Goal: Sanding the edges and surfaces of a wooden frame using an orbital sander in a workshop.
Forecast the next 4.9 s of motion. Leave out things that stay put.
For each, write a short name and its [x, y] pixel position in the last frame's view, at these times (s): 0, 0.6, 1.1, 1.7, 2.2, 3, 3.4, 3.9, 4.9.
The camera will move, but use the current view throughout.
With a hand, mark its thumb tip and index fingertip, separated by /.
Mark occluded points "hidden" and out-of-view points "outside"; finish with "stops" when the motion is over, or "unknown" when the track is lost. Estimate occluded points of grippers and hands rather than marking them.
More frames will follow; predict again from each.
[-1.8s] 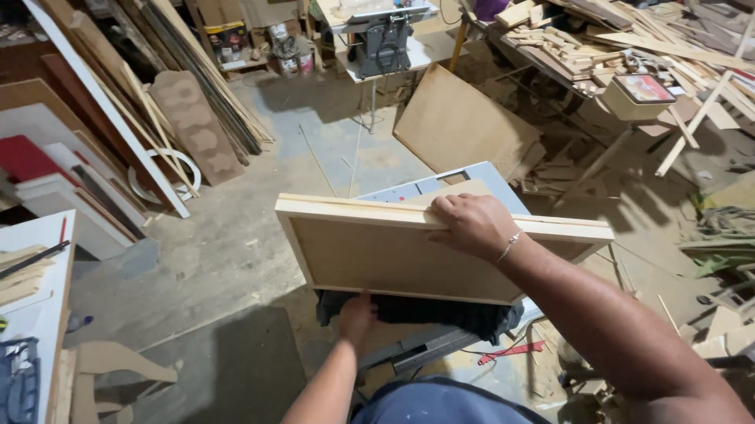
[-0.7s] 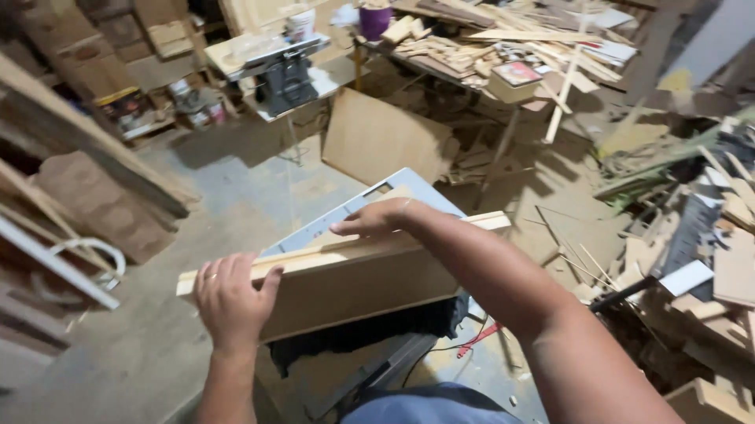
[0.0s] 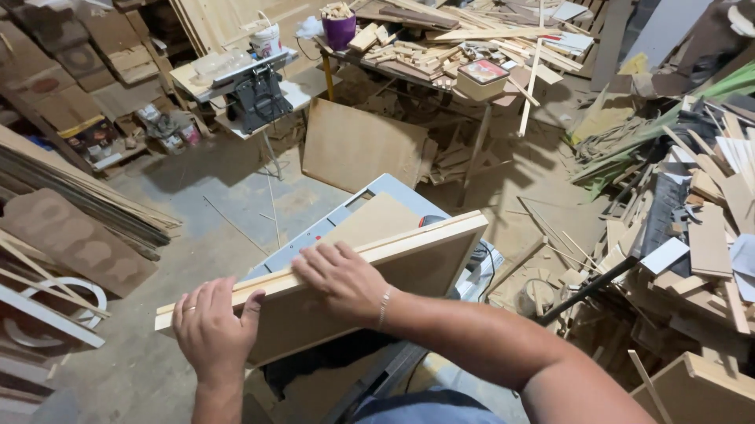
wooden frame with panel: [336, 304] [340, 294] [335, 299] [330, 290] [362, 267] [370, 264] [374, 268] [333, 286] [318, 292]
orange and black orbital sander: [433, 221] [433, 221] [433, 221] [433, 221] [433, 221] [438, 226] [471, 229] [562, 180] [491, 189]
left hand: [260, 295]/[233, 283] [318, 287]/[306, 266] [270, 322]/[263, 301] [211, 312]/[187, 305] [320, 268]/[288, 249] [411, 249]/[379, 229] [394, 250]/[374, 234] [370, 258]/[335, 254] [363, 265]/[334, 253]
right hand: [302, 304]/[296, 260] [363, 293]/[360, 243] [375, 284]/[371, 241] [385, 274]/[377, 237] [471, 230]/[471, 203] [431, 239]/[425, 214] [463, 221]/[461, 197] [562, 173]/[559, 122] [477, 182]/[457, 135]

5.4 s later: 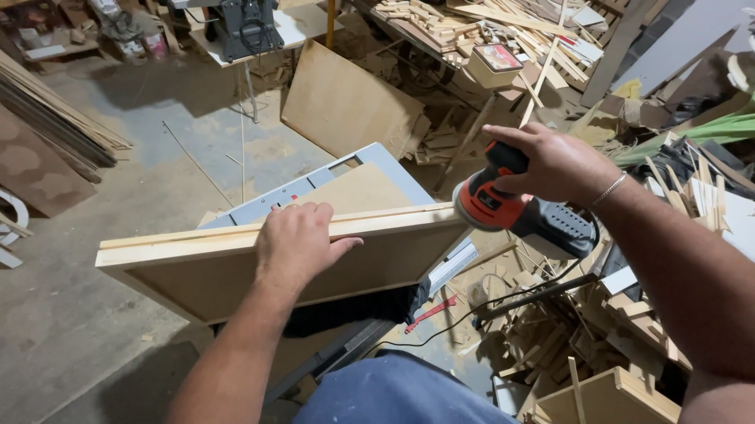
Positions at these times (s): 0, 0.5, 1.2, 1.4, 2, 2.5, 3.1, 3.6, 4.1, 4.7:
orange and black orbital sander: [505, 198] [521, 162] [494, 170] [491, 171] [497, 169] [498, 173] [489, 173] [480, 174] [466, 174] [470, 173]
right hand: [498, 190]/[489, 133] [522, 152]/[522, 94] [495, 164]/[481, 112] [491, 166]/[474, 117] [498, 165]/[483, 113] [502, 166]/[483, 119] [494, 168]/[474, 122] [485, 170]/[463, 121] [471, 172]/[445, 125] [476, 170]/[450, 123]

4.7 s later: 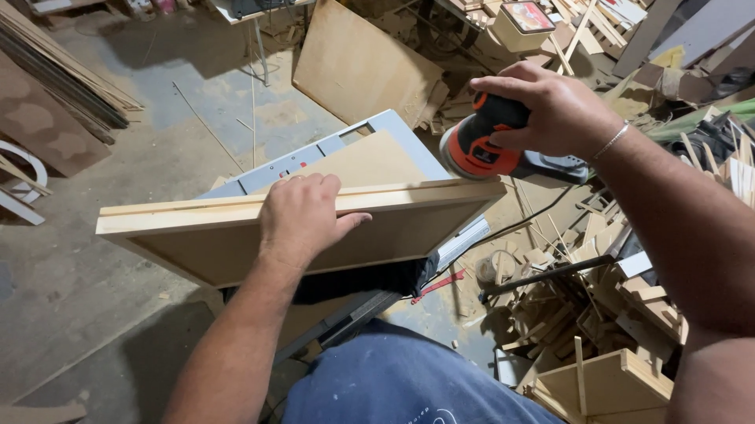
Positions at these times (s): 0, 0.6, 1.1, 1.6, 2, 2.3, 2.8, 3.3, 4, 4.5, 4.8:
orange and black orbital sander: [492, 143] [503, 140] [467, 133] [436, 143] [428, 144] [432, 139] [426, 145] [411, 146] [380, 148] [358, 149] [342, 150]
left hand: [370, 218]/[325, 201] [371, 217]/[324, 201] [368, 217]/[328, 199] [372, 218]/[328, 195] [370, 218]/[329, 190] [374, 216]/[329, 192] [375, 216]/[328, 192] [350, 218]/[297, 192] [314, 219]/[264, 195] [305, 219]/[251, 196] [286, 217]/[230, 186]
right hand: [499, 140]/[474, 85] [514, 139]/[490, 82] [478, 130]/[450, 73] [441, 142]/[407, 87] [431, 142]/[395, 91] [439, 136]/[404, 82] [433, 143]/[397, 92] [418, 143]/[378, 92] [389, 142]/[343, 92] [369, 145]/[319, 95] [351, 145]/[300, 95]

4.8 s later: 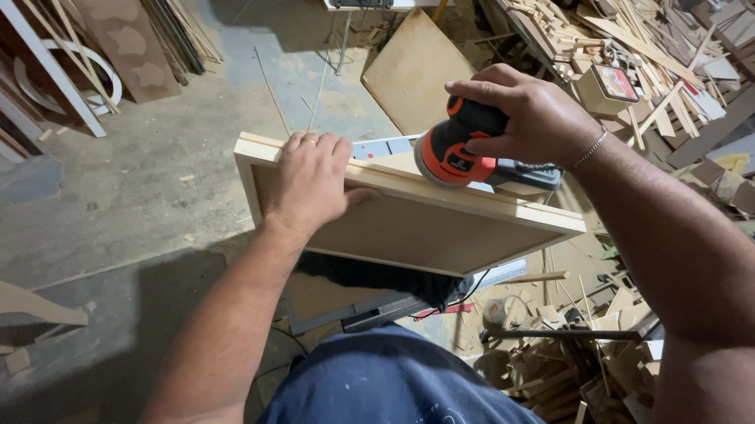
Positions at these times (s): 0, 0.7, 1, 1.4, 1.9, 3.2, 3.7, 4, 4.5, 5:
wooden frame with panel: [395, 220] [387, 219] [384, 221] [384, 224] [386, 226] [375, 227] stops
orange and black orbital sander: [466, 148] [429, 138] [418, 136] [398, 134] [377, 132] [343, 116] [290, 103] [265, 106] [256, 106] [266, 110]
left hand: [386, 194]/[342, 151] [343, 179]/[296, 142] [337, 182]/[293, 137] [329, 184]/[283, 137] [333, 188]/[279, 136] [266, 163]/[244, 145] [271, 175]/[252, 156] [263, 179]/[252, 157] stops
right hand: [475, 146]/[451, 88] [437, 137]/[407, 79] [426, 133]/[393, 76] [405, 129]/[370, 73] [382, 126]/[343, 67] [351, 109]/[302, 45] [286, 88]/[239, 17] [257, 91]/[211, 23] [246, 88]/[199, 17] [256, 92]/[211, 25]

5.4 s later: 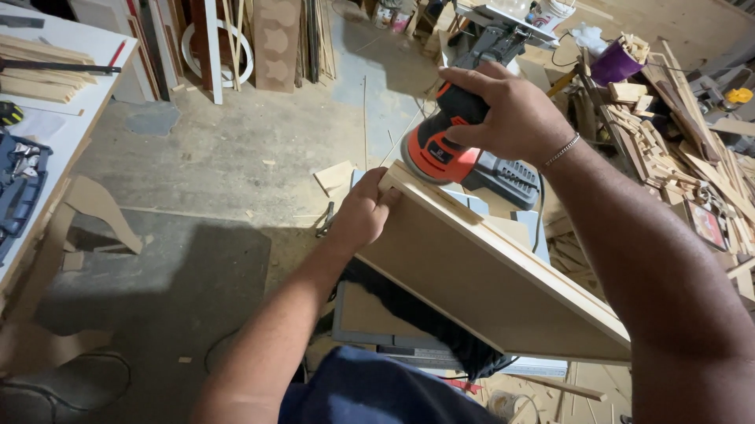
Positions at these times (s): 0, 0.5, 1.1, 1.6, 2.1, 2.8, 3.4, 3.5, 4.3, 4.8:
wooden frame with panel: [478, 277] [482, 277] [481, 277] [483, 276] [485, 278] [511, 281] [505, 279] [503, 275] [492, 274] [494, 276]
orange and black orbital sander: [453, 145] [462, 151] [471, 156] [482, 163] [493, 172] outside outside outside [722, 372] [716, 373]
left hand: [396, 189]/[392, 178] [395, 189]/[392, 173] [395, 188]/[394, 173] [397, 185]/[396, 172] [396, 186]/[394, 176] [434, 211]/[434, 175] [473, 234]/[485, 214] [494, 245]/[510, 231] [528, 281]/[548, 252] [529, 279]/[550, 251]
right hand: [455, 132]/[445, 72] [465, 139]/[451, 78] [474, 147]/[462, 84] [487, 155]/[475, 93] [497, 166]/[487, 104] [748, 245]/outside outside outside [734, 369]/[750, 312] [723, 373]/[739, 313]

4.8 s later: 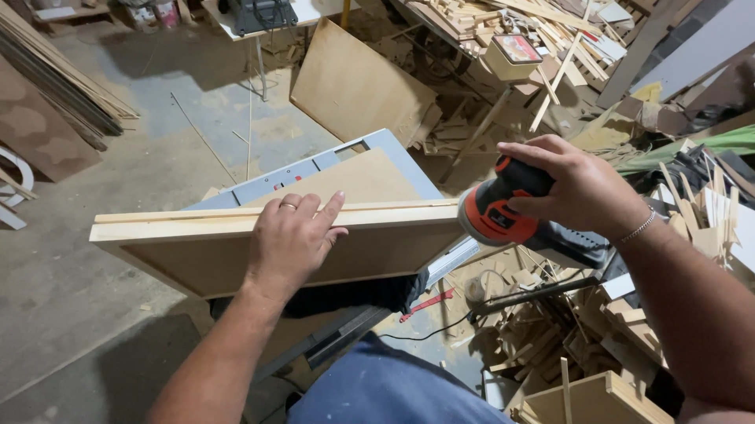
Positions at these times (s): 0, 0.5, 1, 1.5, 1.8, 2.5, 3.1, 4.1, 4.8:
wooden frame with panel: [307, 252] [303, 249] [296, 248] [289, 249] [284, 251] [275, 257] [280, 256] [218, 265] [222, 274]
orange and black orbital sander: [512, 210] [508, 219] [492, 227] [458, 234] [412, 227] [368, 206] [276, 200] [198, 239] [84, 263]
left hand: [344, 230]/[339, 195] [344, 230]/[338, 194] [343, 229]/[336, 193] [340, 228]/[331, 191] [313, 227]/[302, 189] [237, 229]/[219, 190] [181, 236]/[137, 195] [118, 252]/[143, 244] [147, 247]/[160, 238]
right hand: [515, 207]/[502, 147] [513, 217]/[495, 158] [500, 230]/[480, 167] [464, 237]/[443, 172] [414, 229]/[395, 160] [367, 204]/[343, 130] [265, 203]/[239, 121] [209, 255]/[182, 165] [93, 279]/[62, 185]

